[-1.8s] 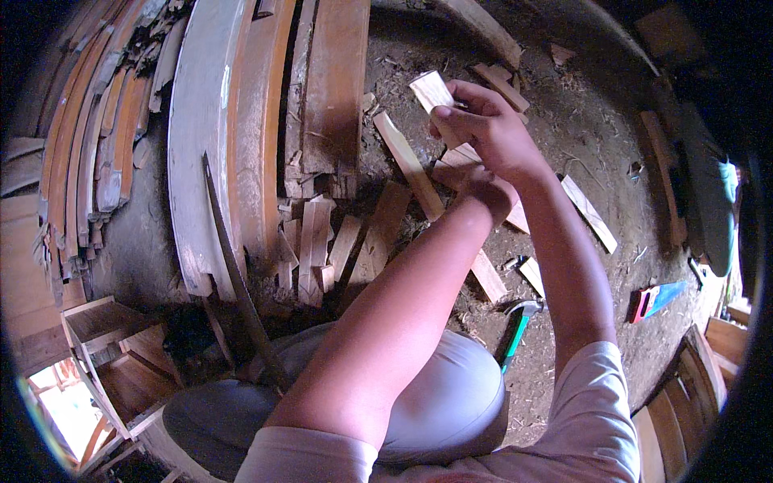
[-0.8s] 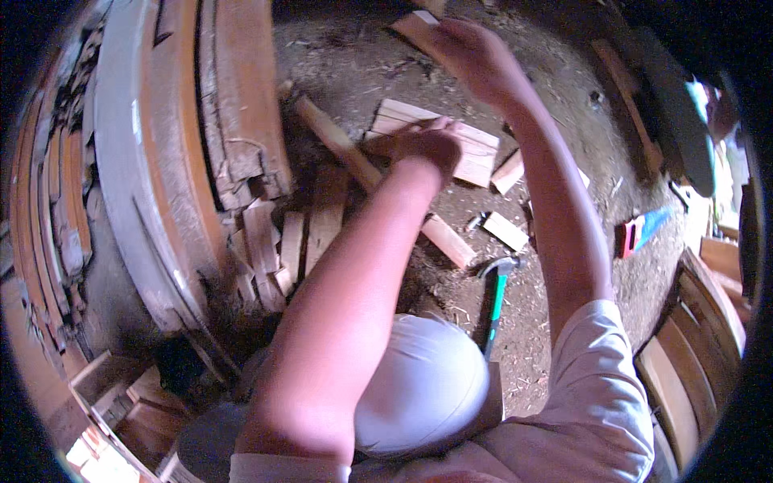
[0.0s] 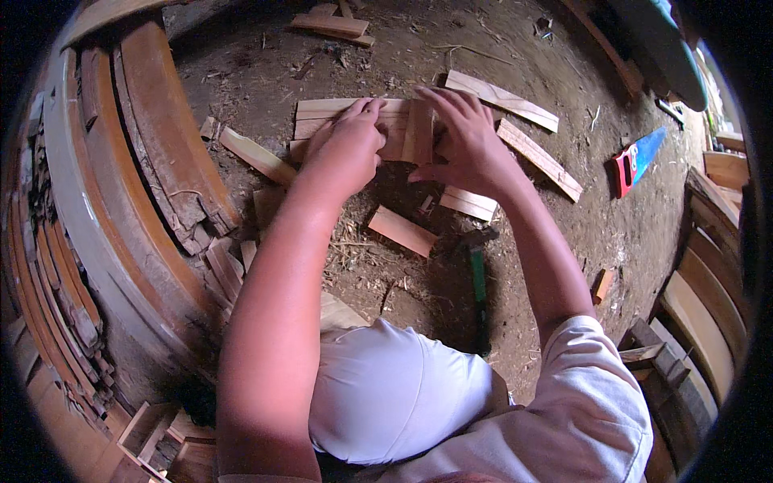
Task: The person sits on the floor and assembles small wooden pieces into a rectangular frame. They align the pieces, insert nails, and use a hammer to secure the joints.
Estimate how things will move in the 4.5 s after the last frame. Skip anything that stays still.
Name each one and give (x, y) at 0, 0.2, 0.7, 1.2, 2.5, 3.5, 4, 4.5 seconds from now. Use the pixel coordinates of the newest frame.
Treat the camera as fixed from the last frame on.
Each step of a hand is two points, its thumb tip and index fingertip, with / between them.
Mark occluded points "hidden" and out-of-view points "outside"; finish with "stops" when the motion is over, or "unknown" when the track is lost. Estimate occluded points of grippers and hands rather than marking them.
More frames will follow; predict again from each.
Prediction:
left hand: (371, 157)/(370, 150) (374, 155)/(374, 143) (379, 148)/(377, 133) stops
right hand: (424, 158)/(421, 85) (427, 165)/(425, 85) (432, 166)/(426, 89) (425, 168)/(431, 82) (416, 168)/(434, 75) (460, 167)/(455, 139) (414, 170)/(411, 131) (415, 169)/(413, 132)

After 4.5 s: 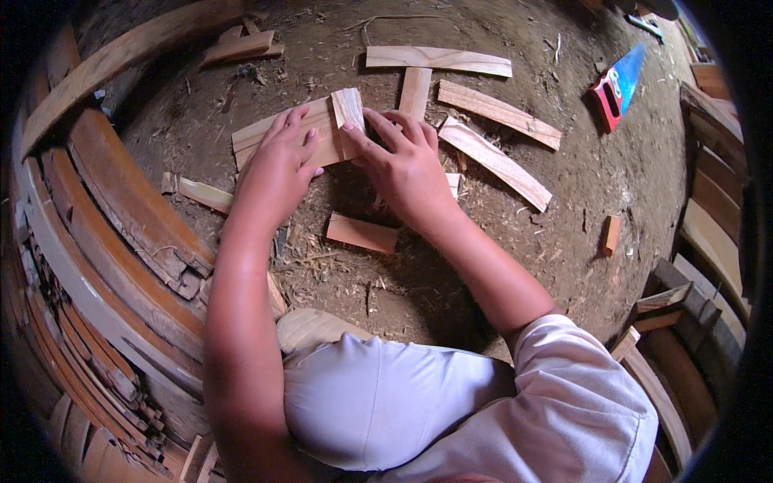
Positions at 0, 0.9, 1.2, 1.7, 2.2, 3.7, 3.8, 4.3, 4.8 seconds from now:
short pale wooden block: (349, 122) (361, 117) (360, 117) (361, 117) (365, 116) (352, 123) (352, 122) (346, 124) (357, 121)
left hand: (316, 170)/(315, 137) (321, 154)/(318, 131) (320, 155)/(316, 135) (322, 151)/(318, 135) (321, 142)/(321, 128) (316, 164)/(312, 132) (315, 166)/(313, 135) (313, 171)/(312, 138) (317, 164)/(314, 135)
right hand: (364, 163)/(348, 127) (368, 157)/(350, 128) (367, 157)/(349, 129) (377, 163)/(355, 133) (381, 157)/(361, 135) (369, 156)/(351, 135) (367, 156)/(349, 136) (368, 157)/(349, 136) (380, 157)/(355, 133)

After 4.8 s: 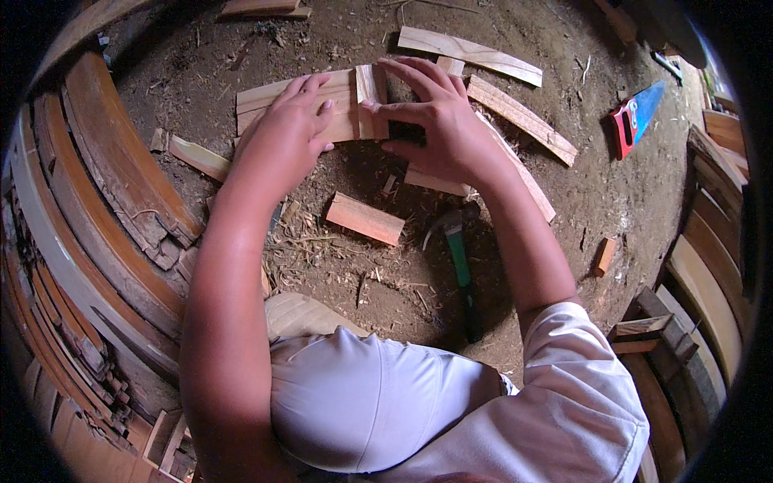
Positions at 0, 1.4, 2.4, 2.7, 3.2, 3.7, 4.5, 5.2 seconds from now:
left hand: (324, 140)/(326, 108) (331, 129)/(330, 109) (356, 128)/(358, 60) (357, 120)/(366, 60) (364, 117)/(367, 58) (384, 120)/(370, 58) (373, 125)/(365, 60) (366, 120)/(371, 60)
right hand: (393, 142)/(372, 113) (397, 135)/(380, 102) (391, 137)/(381, 113) (390, 136)/(379, 112) (403, 132)/(376, 103) (459, 181)/(450, 158) (421, 179)/(424, 167) (389, 96)/(386, 81)

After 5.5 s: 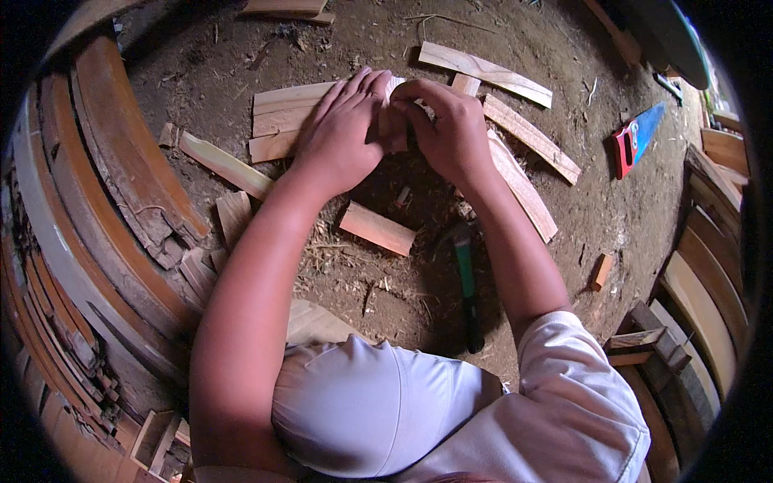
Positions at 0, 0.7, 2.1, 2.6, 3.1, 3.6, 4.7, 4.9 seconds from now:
green-handled claw hammer: (467, 279) (467, 279) (466, 274) (513, 239) (463, 137) (465, 138) (476, 143) (465, 123)
left hand: (390, 132)/(387, 67) (377, 120)/(378, 56) (397, 103)/(382, 72) (396, 104)/(379, 73) (395, 104)/(381, 77) (396, 105)/(381, 79) (398, 106)/(383, 83) (399, 107)/(385, 73)
right hand: (403, 107)/(403, 94) (403, 109)/(401, 95) (458, 300)/(481, 294) (514, 284)/(516, 261) (482, 214)/(478, 142) (483, 218)/(481, 143) (486, 209)/(490, 140) (483, 192)/(481, 126)

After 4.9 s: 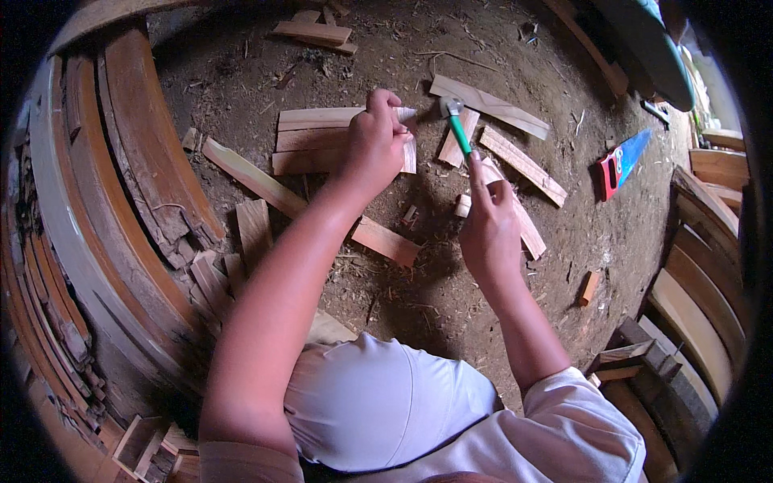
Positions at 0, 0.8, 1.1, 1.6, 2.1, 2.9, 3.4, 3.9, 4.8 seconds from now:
green-handled claw hammer: (466, 150) (485, 227) (485, 227) (485, 227) (485, 227) (485, 227) (468, 172) (466, 168) (484, 166)
left hand: (406, 134)/(395, 103) (389, 133)/(388, 95) (387, 142)/(392, 105) (389, 144)/(382, 101) (391, 146)/(386, 110) (398, 137)/(396, 113) (383, 130)/(384, 108) (389, 135)/(395, 103) (387, 138)/(398, 103)
right hand: (478, 213)/(478, 153) (400, 171)/(398, 76) (402, 168)/(398, 78) (404, 170)/(401, 77) (408, 173)/(404, 76) (428, 174)/(466, 81) (465, 222)/(488, 205) (473, 215)/(486, 202) (498, 223)/(497, 213)

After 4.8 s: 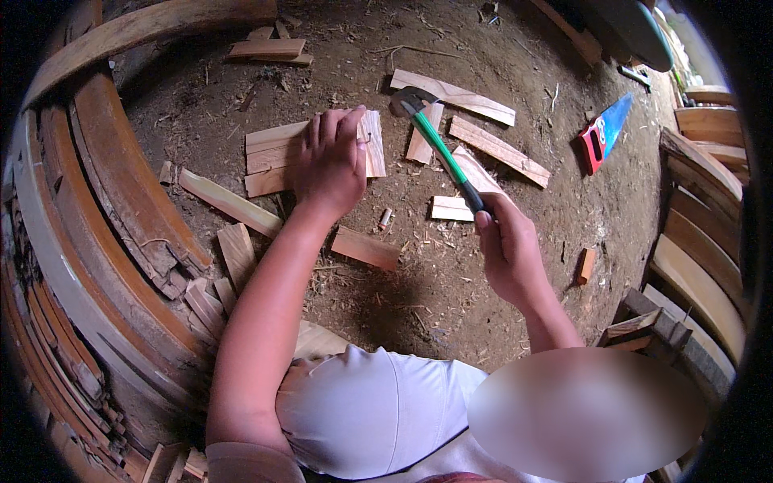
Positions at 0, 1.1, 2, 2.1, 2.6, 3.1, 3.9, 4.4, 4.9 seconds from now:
green-handled claw hammer: (448, 161) (431, 170) (434, 158) (432, 162) (436, 165) (440, 165) (438, 172) (412, 182) (440, 173)
right hand: (478, 214)/(477, 204) (462, 230)/(466, 209) (467, 226)/(470, 208) (467, 227)/(469, 210) (466, 227)/(468, 214) (466, 225)/(469, 215) (466, 239)/(470, 214) (467, 238)/(469, 218) (469, 246)/(474, 215)

